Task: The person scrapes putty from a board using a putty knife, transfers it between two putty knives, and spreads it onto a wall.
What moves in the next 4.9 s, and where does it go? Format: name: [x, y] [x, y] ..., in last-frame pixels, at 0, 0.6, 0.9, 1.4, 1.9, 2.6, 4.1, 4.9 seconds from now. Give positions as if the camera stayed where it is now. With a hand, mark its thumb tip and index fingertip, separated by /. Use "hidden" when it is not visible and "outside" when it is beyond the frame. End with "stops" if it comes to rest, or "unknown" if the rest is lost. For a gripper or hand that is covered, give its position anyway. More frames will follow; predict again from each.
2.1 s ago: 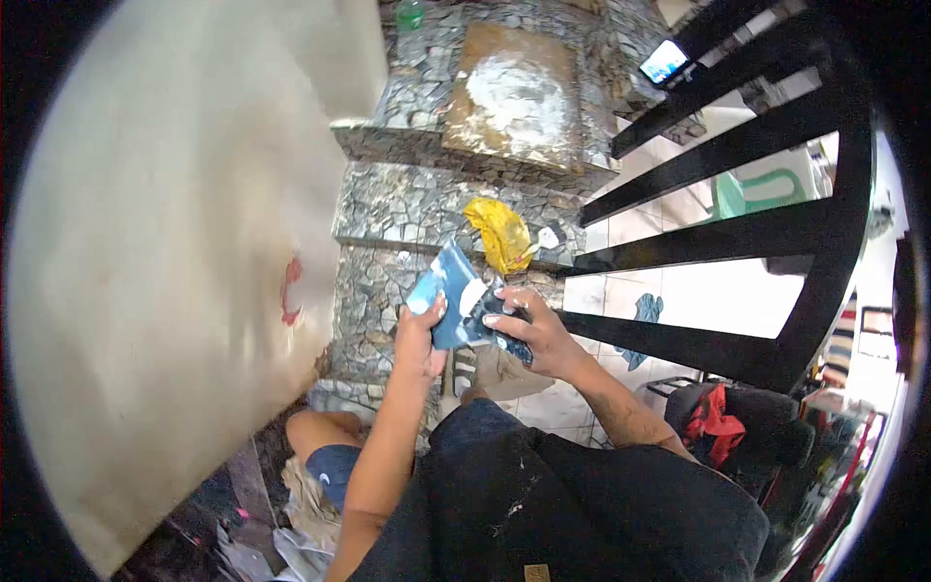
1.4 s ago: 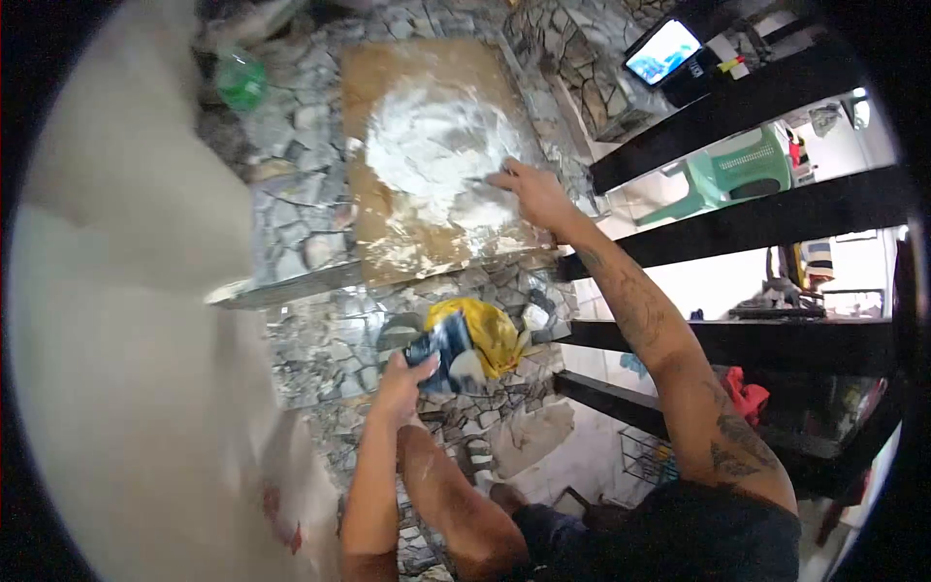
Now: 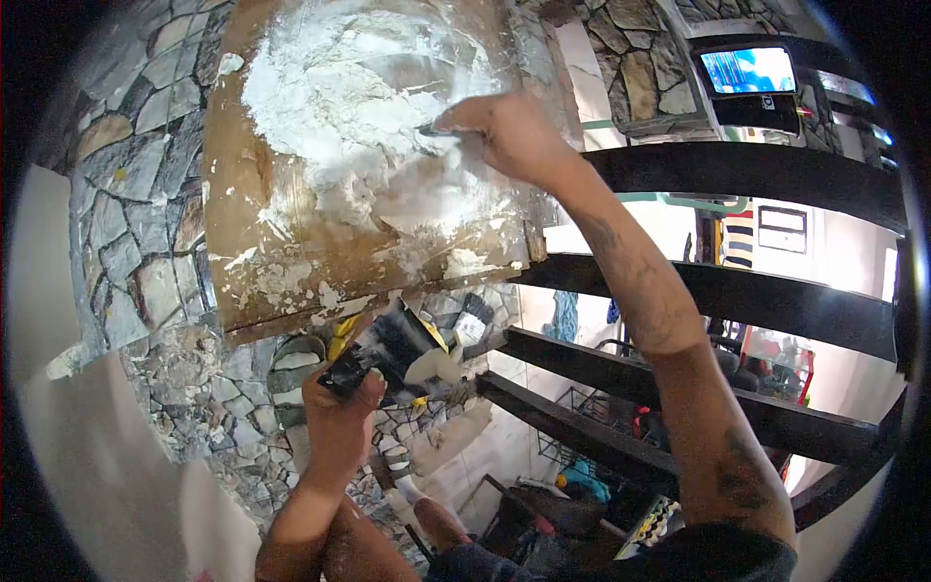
blue steel putty knife: [393, 354] [403, 349] [402, 345] [401, 341] [410, 346] [401, 343] outside outside
dark putty knife with black handle: [436, 131] [459, 70] [458, 133] [479, 63] [477, 134] [479, 121] [771, 574] [636, 530]
left hand: [374, 374]/[370, 370] [402, 371]/[374, 348] [392, 366]/[380, 367] [392, 361]/[374, 355] [404, 368]/[374, 346] [392, 363]/[373, 343] outside outside
right hand: [483, 138]/[447, 130] [483, 94]/[462, 64] [492, 168]/[466, 142] [495, 76]/[475, 52] [514, 138]/[479, 121] [491, 139]/[483, 117] outside/[791, 559] [636, 530]/[651, 520]

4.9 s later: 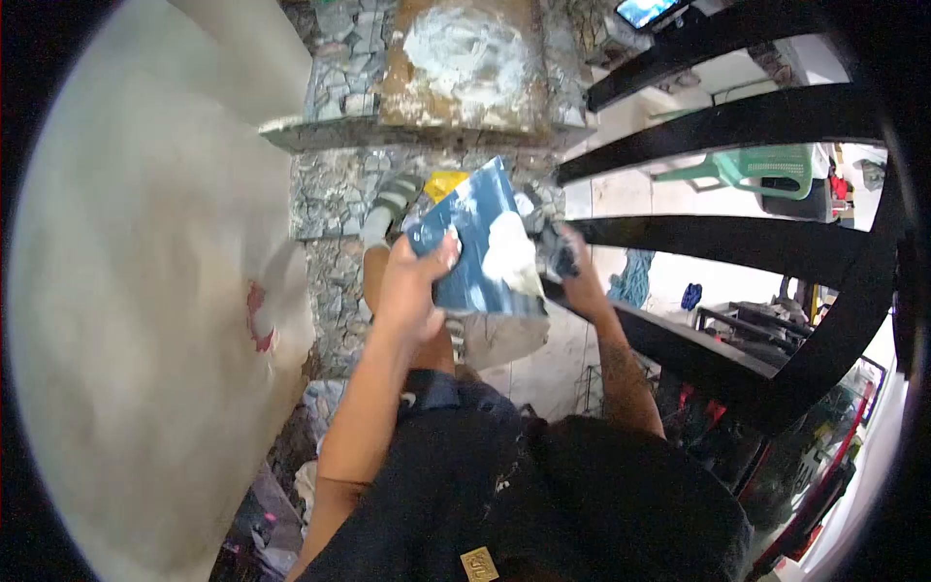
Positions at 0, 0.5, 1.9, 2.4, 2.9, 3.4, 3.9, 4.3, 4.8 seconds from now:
blue steel putty knife: [480, 244] [495, 291] [475, 304] [481, 295] [478, 271] [454, 295] [426, 280] [334, 342] [376, 407]
dark putty knife with black handle: [553, 250] [524, 297] [555, 285] [505, 304] [583, 295] [538, 310] [475, 320] [567, 356] [397, 299]
left hand: [454, 236]/[454, 223] [490, 266]/[491, 273] [459, 280]/[466, 285] [479, 265]/[479, 277] [462, 248]/[469, 248] [428, 281]/[437, 274] [419, 289]/[412, 276] [312, 350]/[316, 335] [371, 398]/[367, 391]
right hand: [560, 267]/[556, 228] [541, 309]/[515, 282] [575, 308]/[551, 270] [527, 313]/[491, 293] [588, 322]/[583, 281] [560, 323]/[545, 290] [504, 340]/[465, 306] [571, 380]/[580, 311] [401, 306]/[398, 294]

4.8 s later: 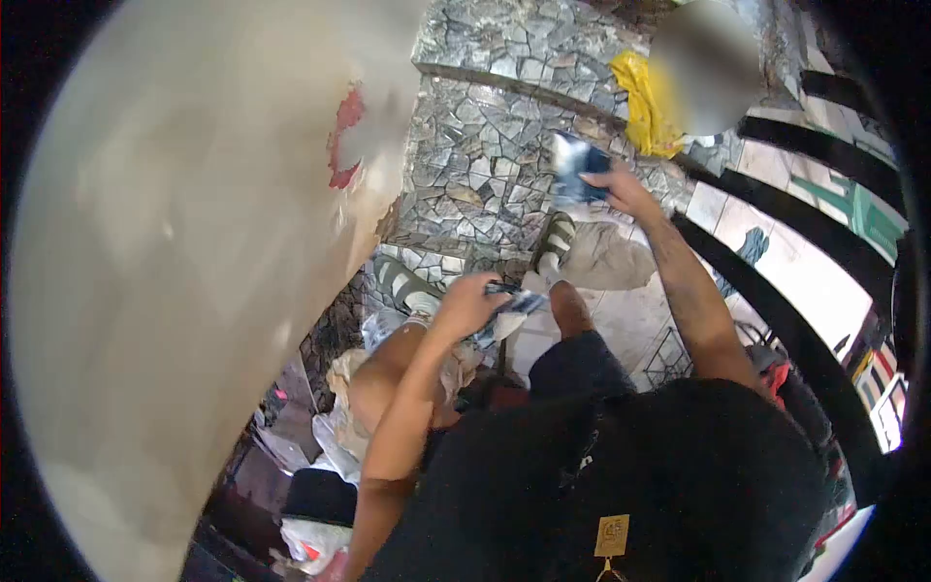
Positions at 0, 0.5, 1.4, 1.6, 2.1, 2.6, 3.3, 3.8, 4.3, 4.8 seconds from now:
blue steel putty knife: [506, 313] [460, 324] [389, 340] [397, 347] [411, 354] [470, 348] [431, 216] [449, 225] [464, 223] [427, 256]
dark putty knife with black handle: [579, 170] [419, 171] [394, 168] [389, 169] [351, 182] [435, 244] [521, 248] [576, 225] [500, 258] [417, 219]
left hand: [504, 298]/[498, 285] [452, 324]/[449, 325] [437, 324]/[437, 324] [442, 330]/[443, 335] [457, 345]/[455, 346] [460, 340]/[463, 330] [409, 217]/[416, 194] [422, 216]/[429, 211] [441, 212]/[456, 221] [395, 251]/[415, 259]
right hand: [584, 182]/[579, 165] [422, 182]/[422, 169] [394, 174]/[407, 151] [390, 179]/[402, 154] [353, 193]/[354, 167] [451, 280]/[455, 216] [536, 277]/[519, 240] [594, 240]/[557, 212] [539, 274]/[480, 259] [542, 224]/[544, 202]

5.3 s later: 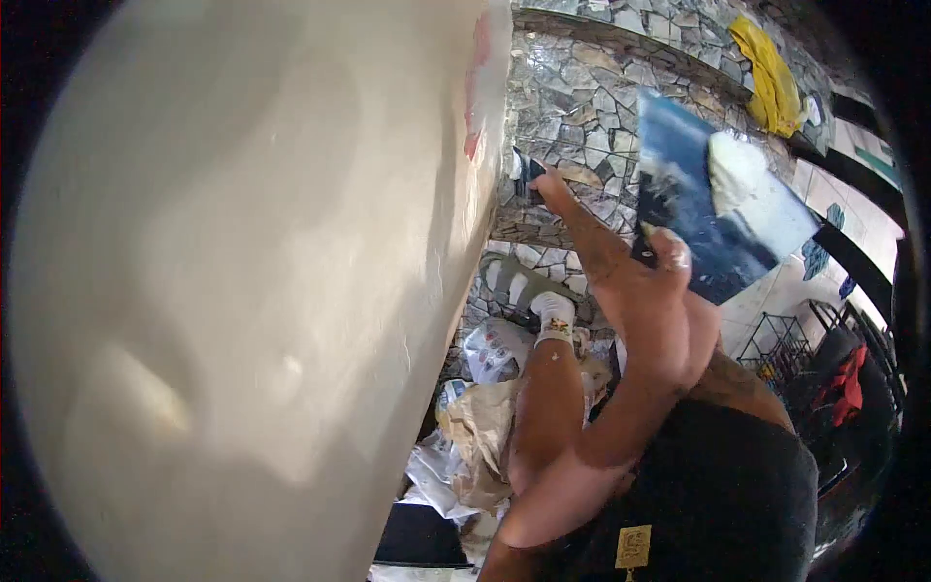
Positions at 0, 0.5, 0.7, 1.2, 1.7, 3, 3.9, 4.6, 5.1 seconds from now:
blue steel putty knife: [713, 201] [789, 189] [779, 184] [719, 196] [729, 196] [782, 235] [812, 271] [691, 210] [711, 198]
dark putty knife with black handle: [525, 175] [602, 197] [573, 190] [556, 176] [549, 190] [886, 235] hidden [511, 139] [512, 169]
left hand: [653, 224]/[663, 201] [731, 214]/[738, 185] [696, 256]/[699, 238] [675, 271]/[678, 261] [693, 260]/[700, 256] [754, 221]/[744, 199] [793, 286]/[768, 278] [675, 265]/[650, 248] [665, 244]/[664, 231]
right hand: [605, 202]/[621, 179] [649, 235]/[690, 209] [646, 230]/[694, 208] [606, 274]/[637, 184] [606, 315]/[672, 227] unknown

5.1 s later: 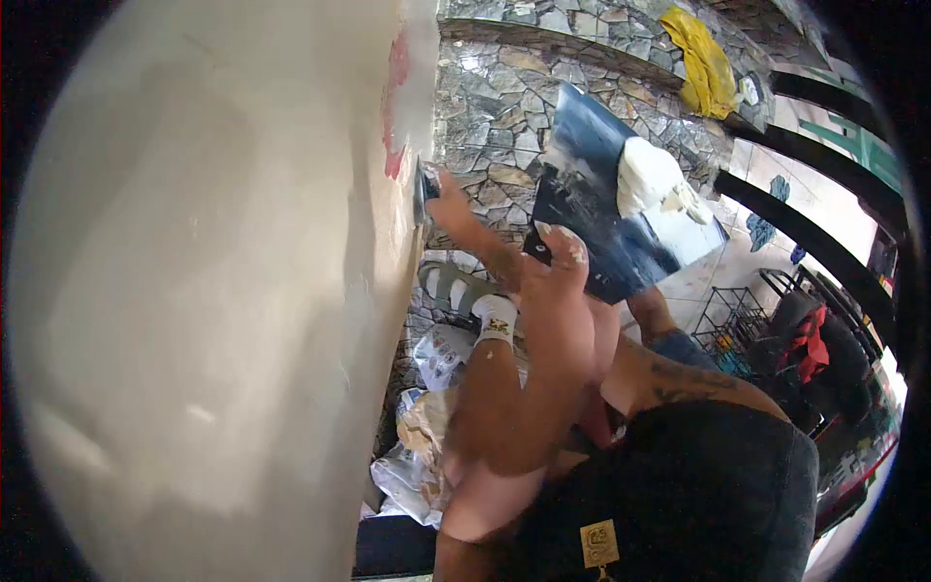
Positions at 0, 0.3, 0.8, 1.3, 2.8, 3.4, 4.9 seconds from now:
blue steel putty knife: [620, 196] [652, 185] [680, 226] [719, 205] [645, 234] hidden hidden
dark putty knife with black handle: [425, 191] [424, 214] [716, 149] [792, 269] [681, 253] [463, 164] [418, 187]
left hand: [572, 247]/[576, 232] [599, 211]/[621, 206] [640, 229]/[638, 199] [691, 192]/[676, 187] [660, 258]/[633, 231] [548, 381]/[530, 332] [474, 346]/[457, 346]
right hand: [490, 318]/[498, 258] [457, 296]/[451, 234] [718, 201]/[707, 141] [784, 268]/[806, 264] [700, 263]/[672, 242] [480, 176]/[468, 176] [420, 209]/[424, 173]

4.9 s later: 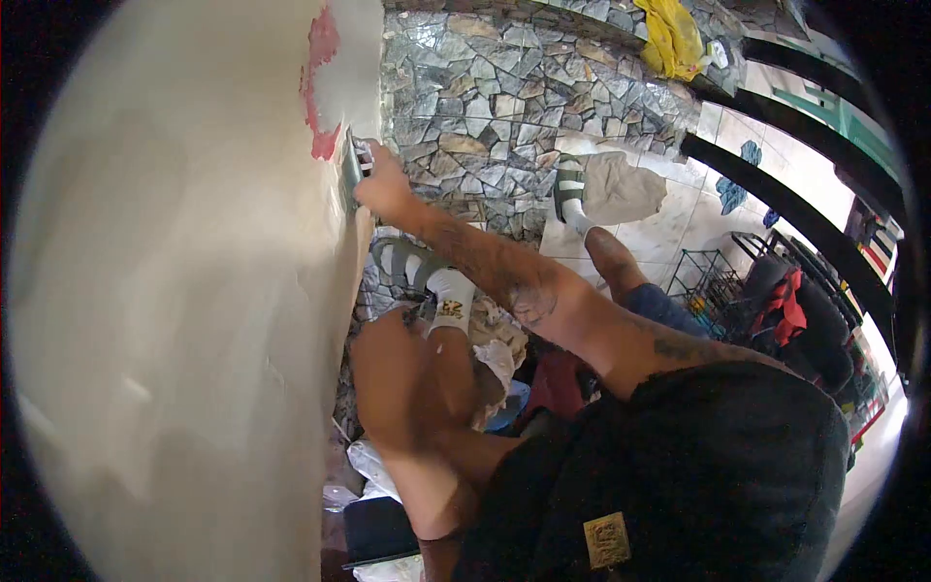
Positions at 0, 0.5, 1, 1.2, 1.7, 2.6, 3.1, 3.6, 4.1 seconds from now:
blue steel putty knife: hidden hidden [624, 200] [664, 183] [674, 238] [427, 307] [421, 309] [425, 302] [451, 369]
dark putty knife with black handle: [356, 164] [333, 244] [798, 191] [759, 175] [721, 183] [392, 136] [380, 145] [376, 168] [352, 197]
left hand: [419, 327]/[403, 328] [433, 315]/[415, 316] [559, 185]/[563, 158] [637, 169]/[620, 148] [655, 224]/[650, 203] [419, 331]/[411, 316] [419, 331]/[407, 320] [416, 318]/[402, 309] [445, 374]/[432, 364]
right hand: [360, 186]/[363, 149] [348, 276]/[336, 203] [800, 236]/[809, 139] [745, 217]/[780, 143] [709, 221]/[702, 191] [395, 145]/[398, 125] [387, 153]/[386, 130] [379, 181]/[380, 147] [370, 234]/[357, 175]

